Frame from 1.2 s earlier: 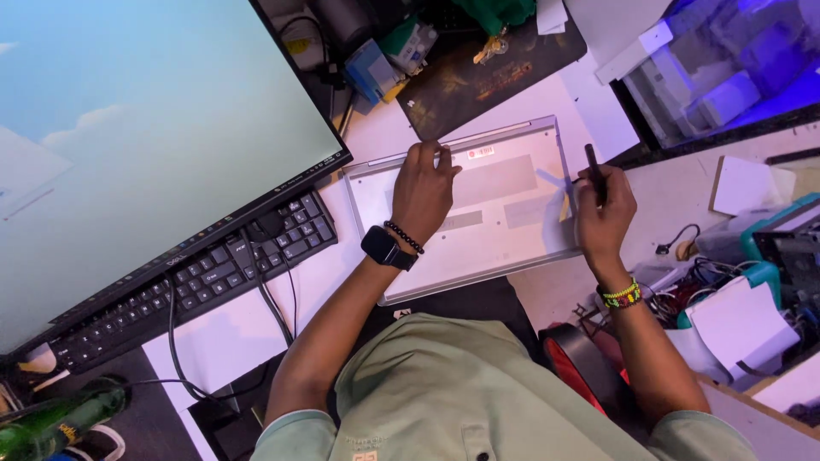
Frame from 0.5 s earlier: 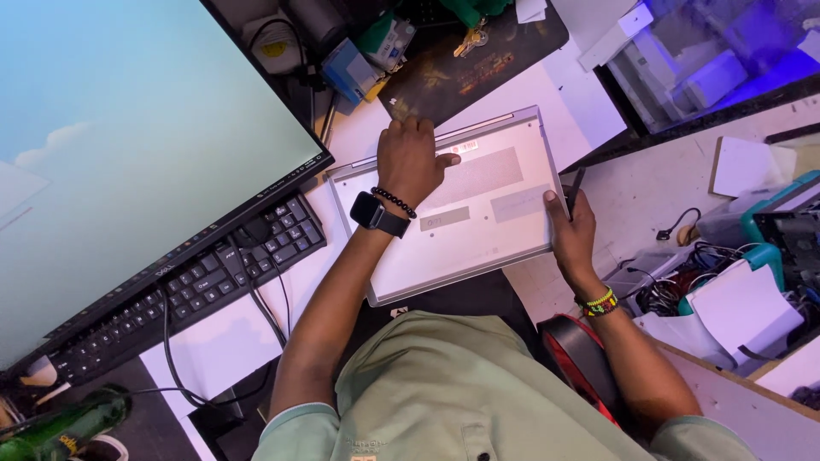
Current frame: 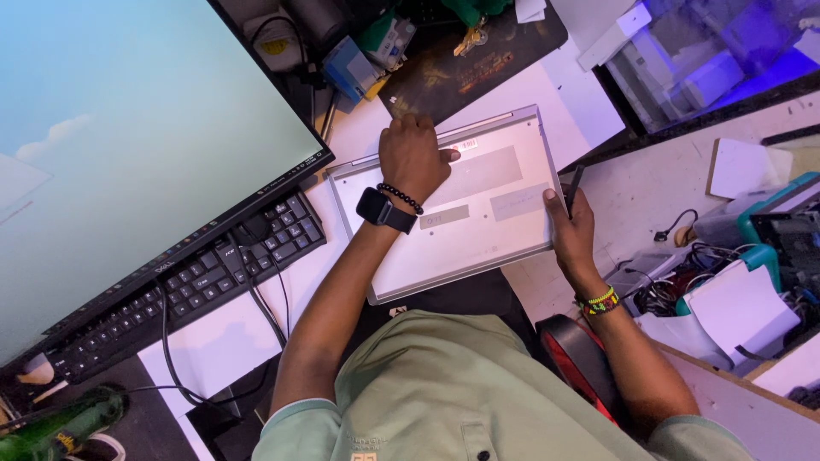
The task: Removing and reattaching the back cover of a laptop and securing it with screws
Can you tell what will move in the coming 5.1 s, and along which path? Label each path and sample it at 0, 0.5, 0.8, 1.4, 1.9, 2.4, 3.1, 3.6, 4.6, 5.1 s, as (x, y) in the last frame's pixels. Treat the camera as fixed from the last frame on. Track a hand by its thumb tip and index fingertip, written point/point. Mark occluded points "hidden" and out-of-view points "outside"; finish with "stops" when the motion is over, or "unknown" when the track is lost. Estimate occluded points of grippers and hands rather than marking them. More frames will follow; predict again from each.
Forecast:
silver laptop: (448, 204) (477, 194) (476, 196) (463, 184) stops
black screwdriver: (573, 190) (595, 168) (596, 155) (504, 166) (403, 184) (375, 197) (500, 216) (482, 206) (461, 229) hidden
left hand: (454, 153)/(425, 133) (391, 189)/(383, 183) (377, 193)/(382, 192) (380, 201)/(379, 195) (377, 232)/(359, 211) (389, 258)/(358, 230) (446, 238)/(421, 204) (462, 241)/(436, 207) (451, 236)/(435, 205) (466, 216)/(482, 205)
right hand: (548, 186)/(549, 183) (581, 159)/(588, 165) (586, 149)/(586, 147) (493, 167)/(473, 164) (387, 197)/(396, 180) (364, 205)/(372, 192) (487, 217)/(496, 211) (468, 210)/(477, 207) (451, 228)/(450, 231) (460, 213)/(473, 221)

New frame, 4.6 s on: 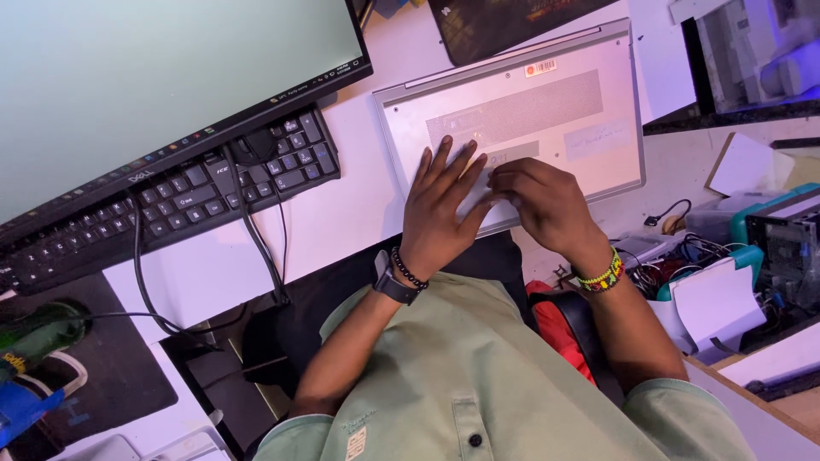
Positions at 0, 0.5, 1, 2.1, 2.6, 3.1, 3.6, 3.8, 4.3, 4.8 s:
black screwdriver: (512, 187) hidden hidden (591, 143) (619, 146) (608, 152) (597, 159) (598, 161) (585, 147) hidden
left hand: (496, 193)/(488, 153) (532, 173)/(556, 163) (536, 164)/(555, 159) (539, 194)/(547, 136) (526, 196)/(523, 156) (525, 195)/(521, 155) (530, 188)/(529, 156) (598, 188)/(600, 151) (579, 147)/(606, 128) (579, 170)/(627, 151)
right hand: (500, 184)/(498, 187) (511, 167)/(524, 180) (518, 162)/(527, 177) (557, 150)/(575, 139) (597, 143)/(607, 141) (592, 148)/(600, 146) (576, 149)/(583, 152) (574, 153)/(595, 154) (581, 156)/(584, 166) (595, 151)/(596, 167)

